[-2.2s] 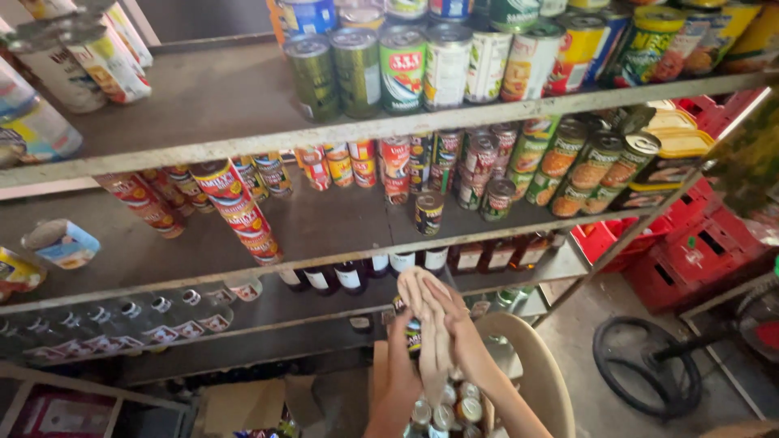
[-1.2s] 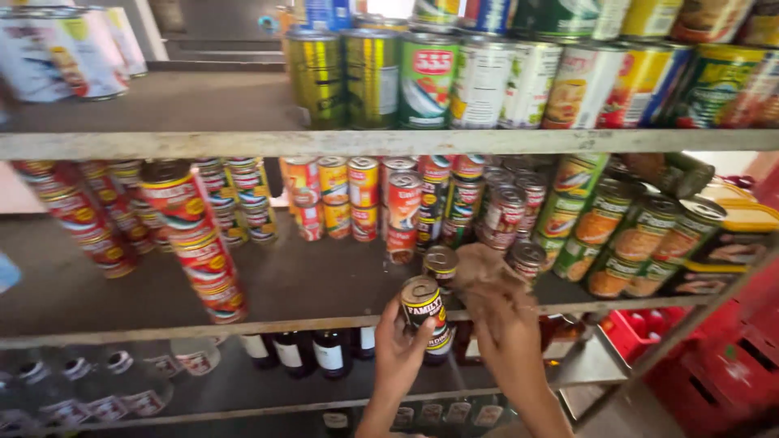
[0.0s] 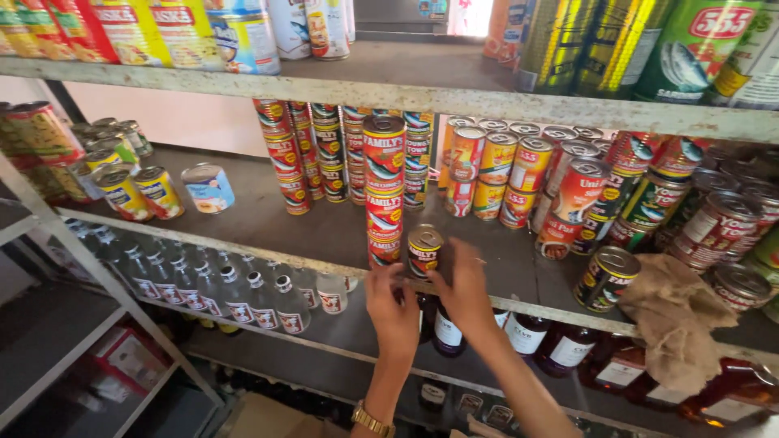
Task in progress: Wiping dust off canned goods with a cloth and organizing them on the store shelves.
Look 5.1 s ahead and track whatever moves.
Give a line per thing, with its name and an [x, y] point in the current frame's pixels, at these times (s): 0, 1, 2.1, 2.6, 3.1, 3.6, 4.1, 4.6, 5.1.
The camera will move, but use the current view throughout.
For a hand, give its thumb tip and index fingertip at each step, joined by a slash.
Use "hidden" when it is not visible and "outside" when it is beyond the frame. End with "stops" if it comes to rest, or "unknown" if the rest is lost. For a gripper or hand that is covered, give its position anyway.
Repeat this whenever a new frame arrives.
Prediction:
beige cloth: [676, 316] [676, 316] [676, 316] [676, 316] [676, 316] [676, 316] [676, 316] [683, 268] outside
black Family's sardine can: [605, 280] [605, 280] [605, 280] [605, 280] [605, 280] [605, 280] [605, 280] [623, 264] [683, 367]
stack of red Family's sardine cans: [385, 195] [332, 182] [257, 165] [254, 156] [259, 155] [272, 168] stops
left hand: [406, 284]/[398, 263] [349, 248]/[324, 227] [274, 224]/[258, 207] [268, 215]/[252, 195] [274, 214]/[256, 196] [279, 212]/[244, 192] [527, 303]/[529, 289] [645, 285]/[607, 247] outside/[762, 349]
right hand: [433, 269]/[453, 238] [357, 259]/[356, 240] [286, 225]/[288, 221] [280, 221]/[280, 212] [285, 220]/[287, 206] [294, 220]/[293, 208] [559, 296]/[563, 285] [667, 296]/[693, 268] outside

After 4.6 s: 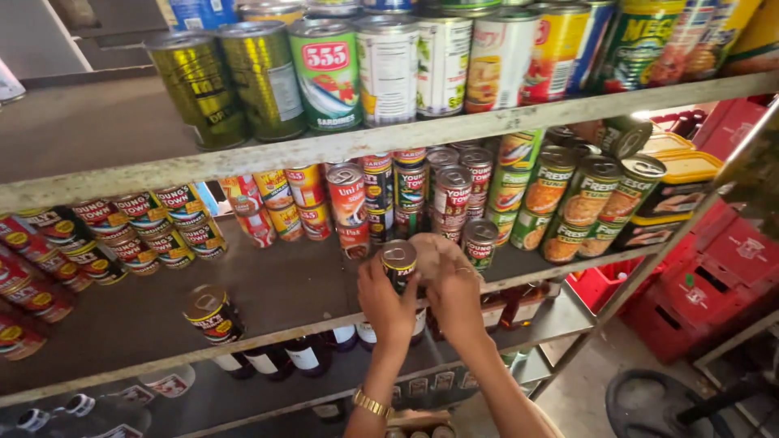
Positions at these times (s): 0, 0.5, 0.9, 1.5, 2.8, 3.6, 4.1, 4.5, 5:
beige cloth: [436, 257] [490, 359] outside outside outside outside outside outside outside
black Family's sardine can: [399, 265] [429, 363] outside outside outside outside outside outside outside
left hand: [418, 279]/[381, 256] [489, 382]/[463, 339] outside outside outside outside outside outside outside
right hand: [435, 283]/[446, 251] [481, 392]/[513, 299] outside outside outside outside outside outside outside

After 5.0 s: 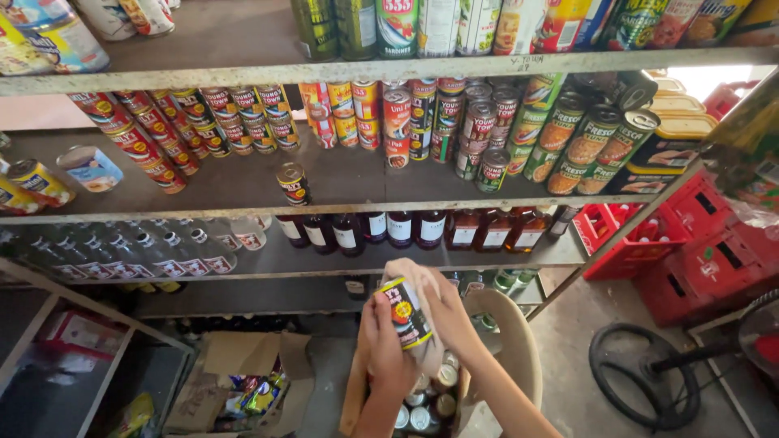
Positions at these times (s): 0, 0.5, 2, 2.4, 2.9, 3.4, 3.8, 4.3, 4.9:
beige cloth: [420, 298] [432, 296] [444, 306] [453, 321] [475, 315] [474, 317] [468, 315] [458, 322] [479, 332]
black Family's sardine can: [405, 313] [418, 318] [420, 306] [428, 322] [447, 326] [445, 335] [440, 329] [443, 331] [448, 334]
left hand: [377, 297]/[392, 297] [386, 303]/[408, 297] [413, 304]/[430, 302] [412, 301]/[421, 294] [440, 307]/[441, 298] [422, 313]/[440, 310] [420, 308]/[438, 305] [459, 335]/[433, 295] [483, 349]/[462, 308]
right hand: [423, 281]/[413, 270] [434, 277]/[423, 259] [440, 302]/[454, 268] [452, 306]/[457, 277] [471, 298]/[476, 277] [466, 287]/[462, 280] [458, 298]/[470, 274] [455, 341]/[465, 303] [475, 353]/[460, 335]

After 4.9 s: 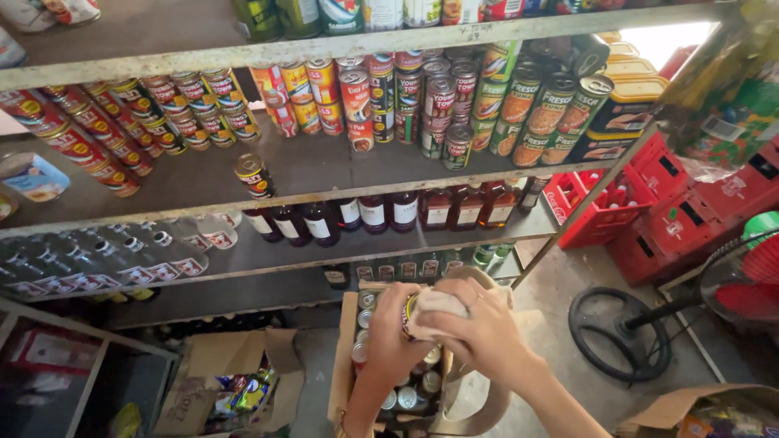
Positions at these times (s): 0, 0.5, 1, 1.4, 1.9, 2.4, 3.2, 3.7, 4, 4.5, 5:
beige cloth: [441, 311] [447, 306] [445, 304] [444, 307] [436, 288] [429, 296] [429, 304] [438, 308] [440, 280] [396, 306] [399, 308]
black Family's sardine can: [411, 316] [411, 312] [412, 309] [418, 316] [421, 313] [401, 302] [398, 302] [401, 300] [386, 291] [377, 300] [377, 301]
left hand: [447, 327]/[423, 290] [433, 325]/[410, 291] [424, 326]/[408, 289] [424, 332]/[412, 297] [430, 334]/[414, 290] [380, 282]/[404, 280] [372, 281]/[396, 276] [375, 280]/[392, 281] [360, 271]/[378, 270] [345, 285]/[369, 275] [350, 283]/[381, 275]
right hand: [438, 332]/[422, 316] [439, 321]/[428, 306] [438, 326]/[428, 309] [433, 308]/[430, 293] [428, 300]/[423, 282] [416, 317]/[407, 296] [431, 324]/[413, 313] [423, 336]/[407, 330] [430, 294]/[440, 244] [390, 285]/[393, 259] [397, 289]/[399, 261]

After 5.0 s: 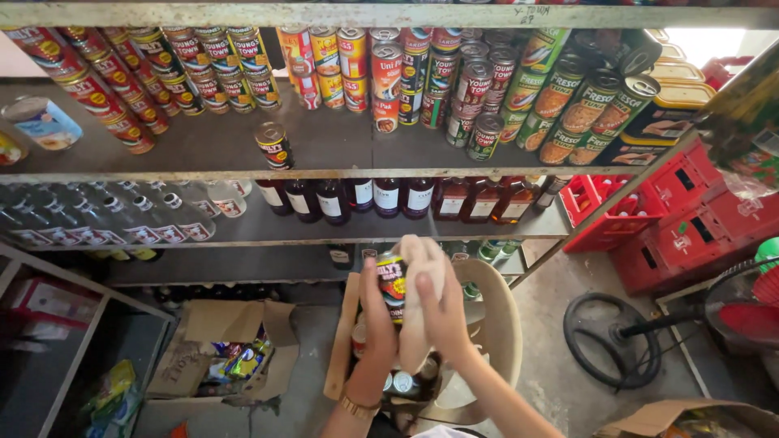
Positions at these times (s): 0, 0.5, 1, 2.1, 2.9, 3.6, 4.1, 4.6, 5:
beige cloth: [419, 298] [413, 292] [421, 283] [391, 312] hidden hidden hidden hidden hidden
black Family's sardine can: [274, 146] [274, 146] [274, 146] [274, 146] [274, 146] [266, 146] [257, 144] [230, 142] [204, 133]
black Family's sardine can: [392, 288] [387, 287] [397, 296] [366, 313] [282, 138] [245, 104] [244, 105] [213, 106] [189, 103]
left hand: [366, 268]/[398, 263] [367, 271]/[394, 269] [378, 273]/[404, 268] [366, 310]/[368, 310] [283, 169]/[271, 150] [260, 142]/[243, 122] [260, 140]/[240, 123] [230, 141]/[209, 121] [223, 150]/[203, 132]
right hand: [419, 279]/[422, 250] [413, 277]/[421, 247] [416, 275]/[424, 244] [393, 311]/[403, 288] [303, 173]/[310, 143] [264, 123]/[265, 92] [267, 133]/[267, 104] [243, 143]/[247, 118] [226, 145]/[224, 121]

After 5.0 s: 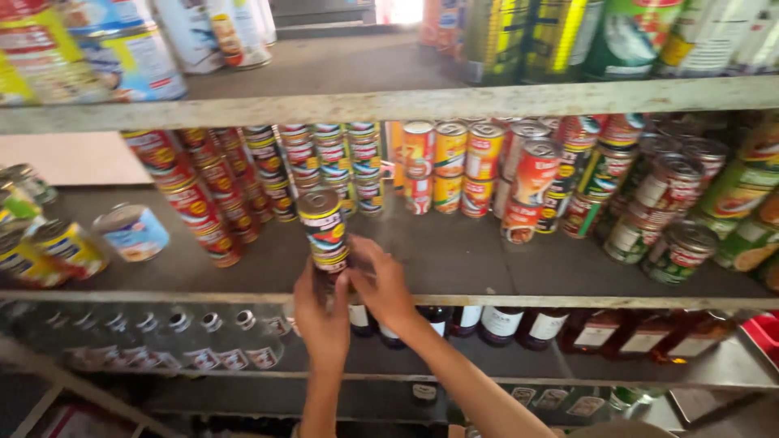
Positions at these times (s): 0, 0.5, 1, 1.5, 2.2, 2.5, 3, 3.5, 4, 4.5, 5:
black Family's sardine can: [330, 258] [408, 255] stops
black Family's sardine can: [323, 221] [374, 211] stops
stack of orange Uni Pak cans: [528, 192] [528, 192] [539, 186] [547, 188] [554, 184] [549, 185] [517, 172] [548, 175] stops
red sardine can with black lettering: [582, 130] [582, 130] [582, 130] [582, 130] [582, 130] [582, 130] [582, 130] [573, 154] [563, 179] [553, 205] [478, 267]
red sardine can: [622, 128] [622, 128] [622, 128] [622, 128] [622, 128] [622, 128] [622, 128] [615, 156] [608, 186] [601, 218] [515, 268]
left hand: [347, 278]/[323, 253] [547, 259]/[544, 248] [559, 204]/[536, 174] [571, 202]/[539, 172] [568, 195]/[547, 180] [559, 193]/[543, 176] [522, 186]/[506, 175] [632, 121]/[624, 86] [628, 118]/[620, 100] [582, 230]/[556, 189] [505, 296]/[483, 262]
right hand: [348, 269]/[349, 239] [570, 246]/[570, 231] [563, 228]/[567, 200] [564, 228]/[569, 201] [566, 220]/[573, 188] [551, 228]/[563, 189] [517, 224]/[529, 186] [684, 112]/[730, 66] [647, 110]/[661, 92] [610, 226]/[655, 188] [522, 298]/[540, 257]

